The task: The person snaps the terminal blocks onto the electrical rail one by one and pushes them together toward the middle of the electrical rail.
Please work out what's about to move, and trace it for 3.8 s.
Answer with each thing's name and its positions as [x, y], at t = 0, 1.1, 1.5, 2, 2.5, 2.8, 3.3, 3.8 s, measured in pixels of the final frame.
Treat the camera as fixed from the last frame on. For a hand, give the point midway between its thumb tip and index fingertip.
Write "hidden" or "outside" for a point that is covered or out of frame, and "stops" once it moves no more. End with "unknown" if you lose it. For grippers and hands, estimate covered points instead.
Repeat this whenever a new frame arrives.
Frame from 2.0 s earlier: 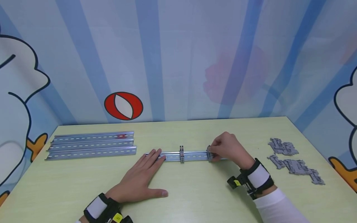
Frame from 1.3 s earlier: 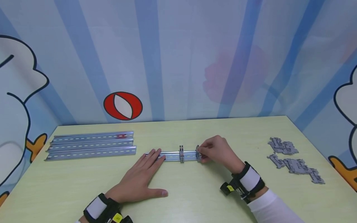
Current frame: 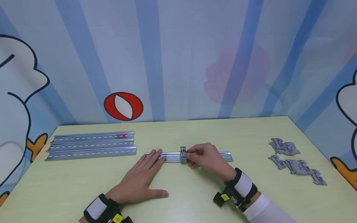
metal DIN rail with mounted terminal blocks: [187, 157] [189, 157] [189, 157] [190, 147] [195, 131] [195, 127] stops
gray terminal block: [185, 155] [185, 154] [185, 155] [187, 146] [194, 128] [194, 125] stops
right hand: [185, 152] [220, 150] [223, 150] [224, 140] [228, 128] [227, 126] stops

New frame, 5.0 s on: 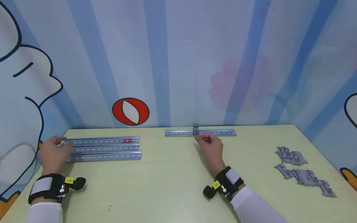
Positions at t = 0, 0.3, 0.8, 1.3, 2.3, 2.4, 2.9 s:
slotted metal DIN rail: [99, 157] [99, 157] [98, 158] [99, 157] [103, 153] [105, 152] [121, 150]
left hand: [76, 138] [72, 148] [72, 152] [70, 153] [74, 150] [75, 148] [94, 146]
right hand: [195, 135] [181, 136] [157, 141] [141, 148] [146, 141] [148, 140] [161, 142]

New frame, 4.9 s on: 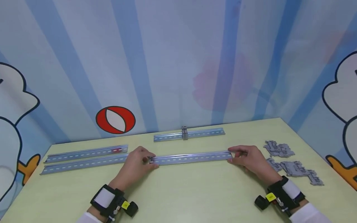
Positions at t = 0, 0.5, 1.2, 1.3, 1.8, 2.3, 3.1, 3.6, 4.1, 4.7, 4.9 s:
gray terminal block: [271, 147] [271, 147] [271, 146] [271, 146] [271, 146] [271, 146] [236, 154] [232, 153] stops
left hand: [159, 158] [168, 161] [170, 172] unknown
right hand: [224, 152] [225, 149] [250, 138] [258, 138] [264, 143] [262, 142] [232, 147] [230, 148] [226, 148] stops

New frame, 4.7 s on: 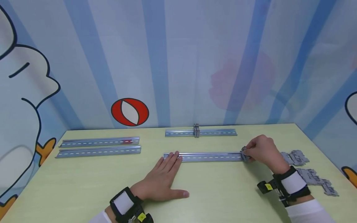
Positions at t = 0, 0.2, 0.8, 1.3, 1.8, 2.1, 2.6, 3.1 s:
gray terminal block: [244, 154] [242, 155] [229, 154] [216, 154] [204, 154] [200, 155] stops
right hand: [238, 150] [235, 150] [224, 149] [212, 149] [201, 150] [197, 150] stops

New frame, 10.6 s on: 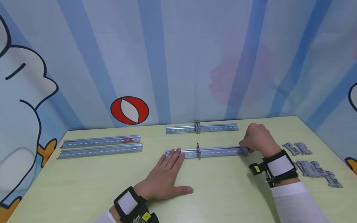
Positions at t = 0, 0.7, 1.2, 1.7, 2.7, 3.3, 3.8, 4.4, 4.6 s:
gray terminal block: [244, 149] [230, 150] [225, 150] [218, 149] [212, 150] [205, 151] [203, 150] [200, 151] [200, 150]
right hand: [240, 143] [227, 145] [221, 145] [215, 145] [209, 144] [202, 145] [201, 145] stops

